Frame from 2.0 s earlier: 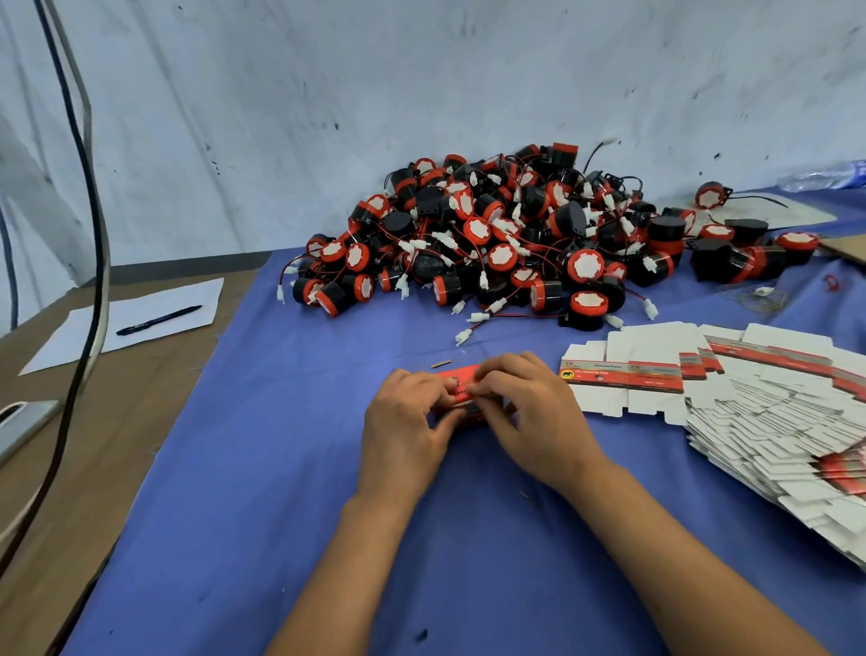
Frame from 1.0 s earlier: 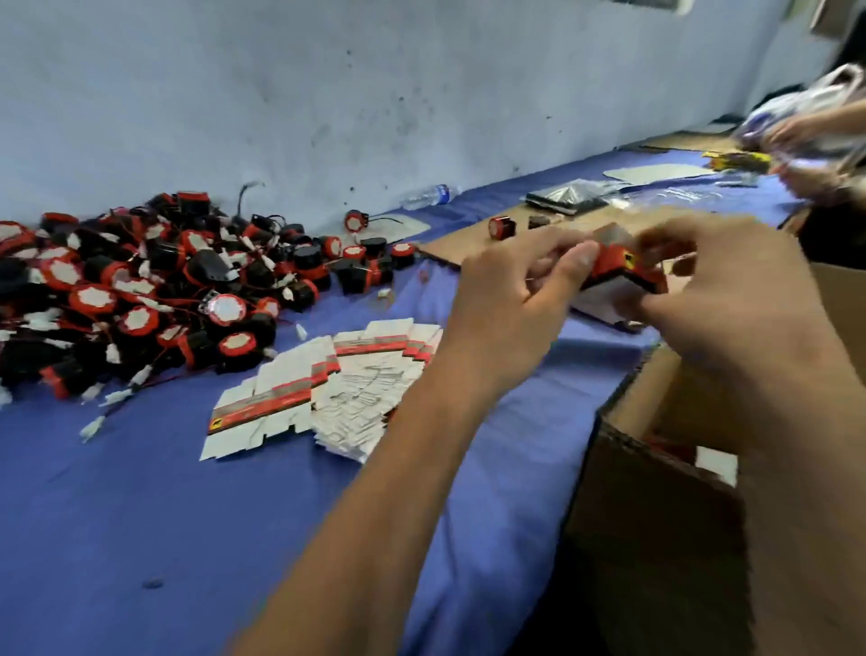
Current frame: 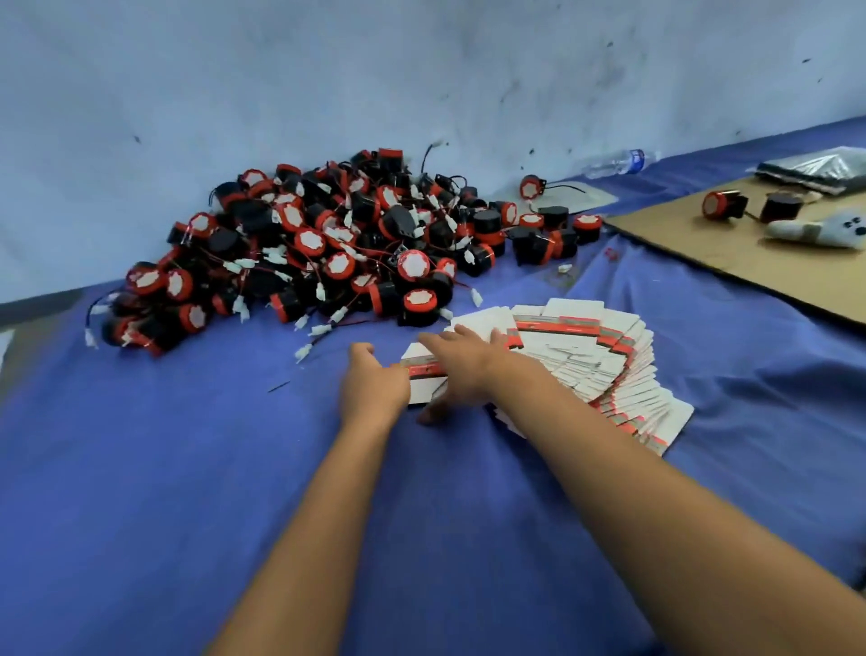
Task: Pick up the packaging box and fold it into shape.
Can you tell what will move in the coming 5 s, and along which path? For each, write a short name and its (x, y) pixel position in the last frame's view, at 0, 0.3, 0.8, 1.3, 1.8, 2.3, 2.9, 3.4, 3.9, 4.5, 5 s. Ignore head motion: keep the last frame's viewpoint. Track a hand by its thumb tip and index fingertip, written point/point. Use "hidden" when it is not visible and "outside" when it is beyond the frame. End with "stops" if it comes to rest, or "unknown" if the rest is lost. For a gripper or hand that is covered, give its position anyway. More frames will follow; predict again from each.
red and white packaging box: (433, 369) (425, 371) (393, 391) (336, 392) (307, 398) (236, 412) (250, 407) (259, 406) (247, 396) (240, 405) (249, 403)
left hand: (389, 375)/(370, 354) (402, 350)/(389, 355) (271, 398)/(271, 397) (276, 393)/(280, 386) (306, 414)/(313, 358) (232, 392)/(254, 355) (265, 391)/(244, 340) (274, 410)/(247, 346) (229, 399)/(217, 338) (183, 370)/(251, 360) (211, 383)/(250, 373)
right hand: (419, 425)/(422, 345) (407, 418)/(406, 347) (346, 396)/(386, 351) (307, 352)/(343, 379) (295, 345)/(284, 367) (234, 446)/(230, 392) (261, 392)/(252, 369) (281, 441)/(230, 380) (272, 416)/(246, 381) (247, 431)/(259, 395) (230, 450)/(255, 405)

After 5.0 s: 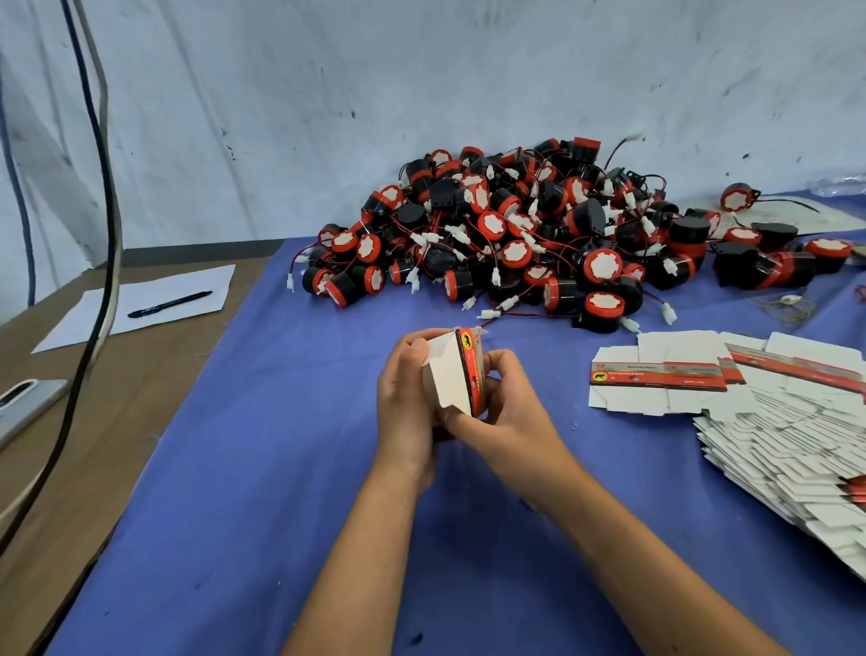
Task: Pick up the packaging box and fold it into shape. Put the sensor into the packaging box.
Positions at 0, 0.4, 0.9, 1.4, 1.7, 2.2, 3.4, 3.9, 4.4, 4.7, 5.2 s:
red and white packaging box: (456, 372) (450, 377) (464, 380) (464, 384) (471, 385) (468, 392) (481, 373) (473, 376) (456, 381) stops
round red and black sensor with wire: (602, 311) (602, 311) (602, 311) (602, 311) (602, 311) (602, 311) (588, 309) (557, 348) (528, 338) (469, 327) (464, 354)
left hand: (429, 344)/(457, 342) (439, 354)/(459, 344) (449, 338)/(459, 328) (472, 349)/(471, 327) (418, 339)/(458, 330) (425, 330)/(470, 338) (433, 371)/(434, 351) (429, 369)/(431, 350) (426, 343)/(394, 318) (484, 336)/(454, 304) (486, 360)/(458, 317)
right hand: (438, 413)/(458, 375) (434, 387)/(440, 364) (459, 368)/(448, 352) (454, 381)/(442, 363) (459, 370)/(445, 351) (463, 379)/(442, 365) (605, 334)/(581, 297) (543, 361)/(538, 339) (534, 298)/(523, 287) (516, 286)/(469, 279) (495, 321)/(504, 329)

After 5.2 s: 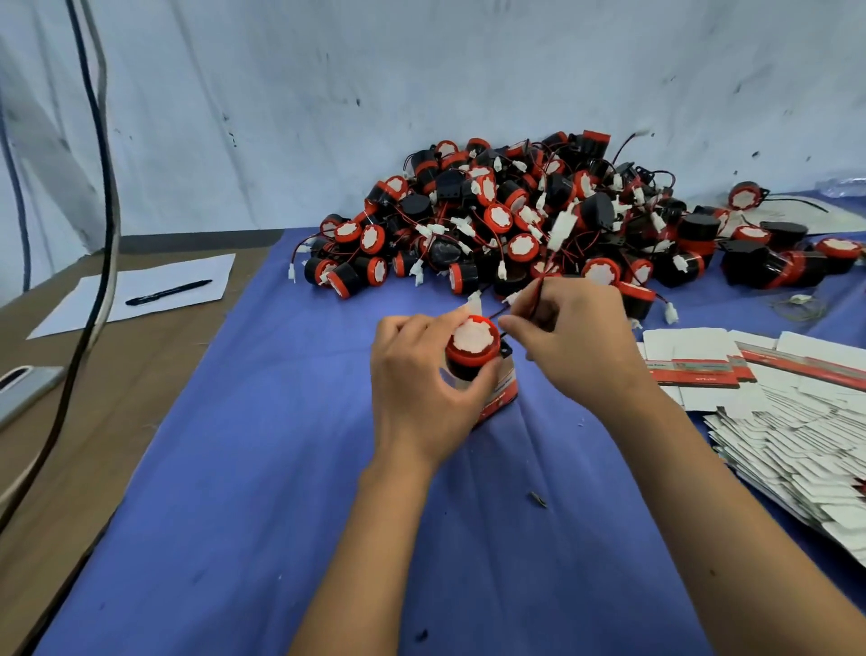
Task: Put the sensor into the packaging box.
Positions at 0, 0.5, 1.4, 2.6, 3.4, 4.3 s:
red and white packaging box: (492, 387) (481, 355) (481, 340) (468, 340) (467, 344) (490, 341)
round red and black sensor with wire: (474, 346) (480, 374) hidden hidden hidden hidden
left hand: (495, 353)/(467, 309) (510, 390)/(485, 319) (490, 394)/(499, 382) (504, 405)/(500, 366) (509, 400)/(523, 404) (463, 347)/(479, 349)
right hand: (505, 313)/(514, 322) (516, 356)/(535, 360) (521, 351)/(524, 349) (474, 327)/(480, 344) (460, 332)/(477, 341) (468, 384)/(465, 394)

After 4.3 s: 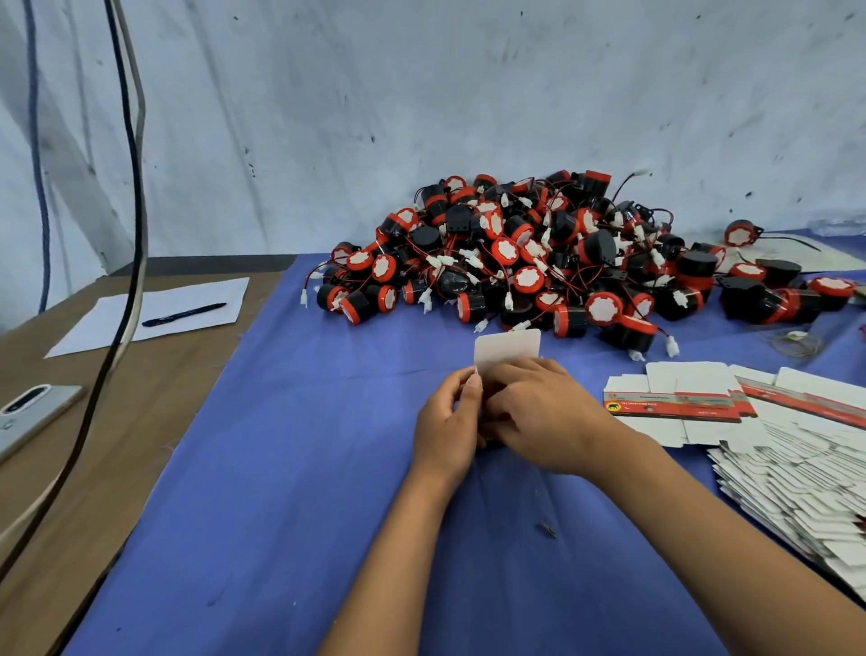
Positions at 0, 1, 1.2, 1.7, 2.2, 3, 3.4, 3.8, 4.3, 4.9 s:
red and white packaging box: (501, 372) (504, 422) stops
left hand: (473, 377)/(489, 378) (476, 417)/(504, 403) (511, 429)/(505, 414) (500, 449)/(497, 386) (503, 447)/(492, 383) (488, 410)/(494, 394) (506, 423)/(494, 417) (499, 424)/(502, 410) (506, 426)/(508, 413) (504, 429)/(514, 402)
right hand: (479, 412)/(475, 422) (526, 422)/(505, 397) (506, 433)/(504, 402) (520, 408)/(506, 393) (515, 411)/(508, 394) (521, 407)/(517, 398) (529, 412)/(524, 400) (519, 420)/(525, 404) (525, 418)/(519, 400) (532, 412)/(528, 402)

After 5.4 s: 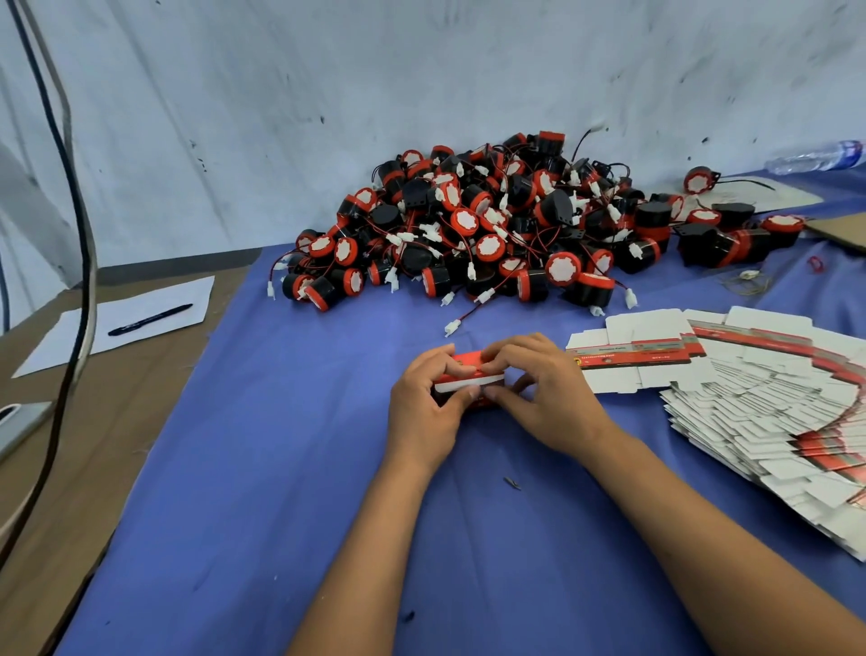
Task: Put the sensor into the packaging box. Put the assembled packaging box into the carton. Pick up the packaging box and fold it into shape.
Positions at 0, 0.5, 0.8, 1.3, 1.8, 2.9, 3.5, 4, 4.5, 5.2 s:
red and white packaging box: (468, 379) (457, 367) (463, 381) (469, 384) (502, 400) hidden hidden hidden hidden hidden
red and white packaging box: (629, 353) (629, 353) (629, 353) (629, 353) (629, 353) (629, 353) (629, 353) (629, 353) (496, 354) (475, 341)
left hand: (475, 387)/(476, 375) (469, 359)/(444, 341) (471, 365)/(467, 342) (446, 353)/(478, 362) (476, 360)/(506, 365) unknown
right hand: (488, 386)/(492, 377) (481, 365)/(468, 330) (481, 361)/(469, 344) (456, 383)/(447, 354) (513, 340)/(478, 351) unknown

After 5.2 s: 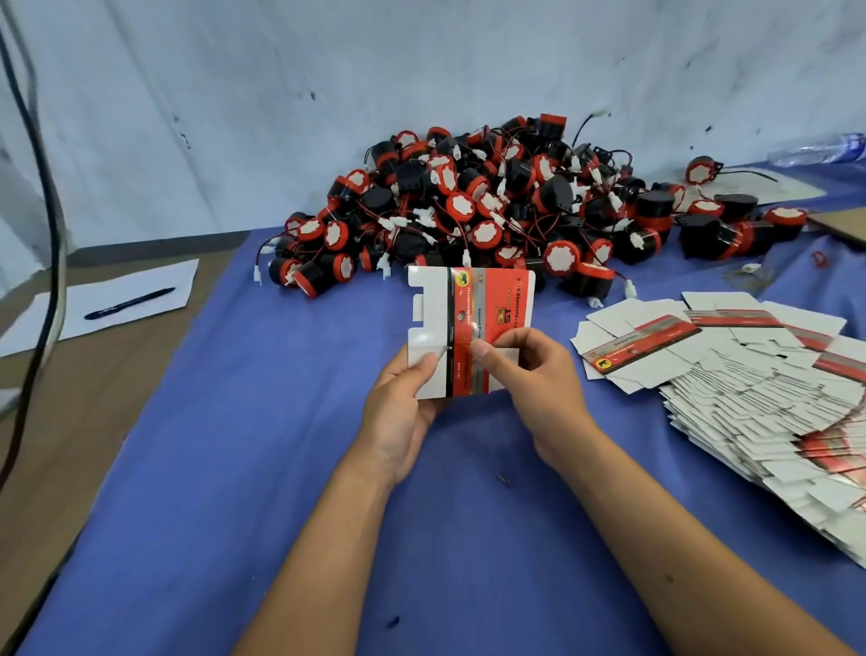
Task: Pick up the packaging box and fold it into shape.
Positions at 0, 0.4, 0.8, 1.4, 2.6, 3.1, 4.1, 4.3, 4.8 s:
red and white packaging box: (468, 331) (464, 332) (455, 357) (467, 371) (516, 344) (467, 348) (433, 349) (403, 351) (459, 360)
left hand: (433, 354)/(454, 333) (425, 360)/(443, 340) (451, 375)/(454, 343) (411, 371)/(447, 328) (515, 366)/(507, 327) (468, 333)/(474, 330) (421, 342)/(415, 320) (401, 334)/(385, 307) (421, 333)/(442, 303)
right hand: (475, 343)/(491, 352) (492, 348)/(496, 348) (474, 365)/(489, 367) (439, 401)/(493, 292) (525, 308)/(511, 307) (481, 336)/(489, 289) (428, 385)/(446, 334) (435, 379)/(428, 351) (459, 363)/(460, 339)

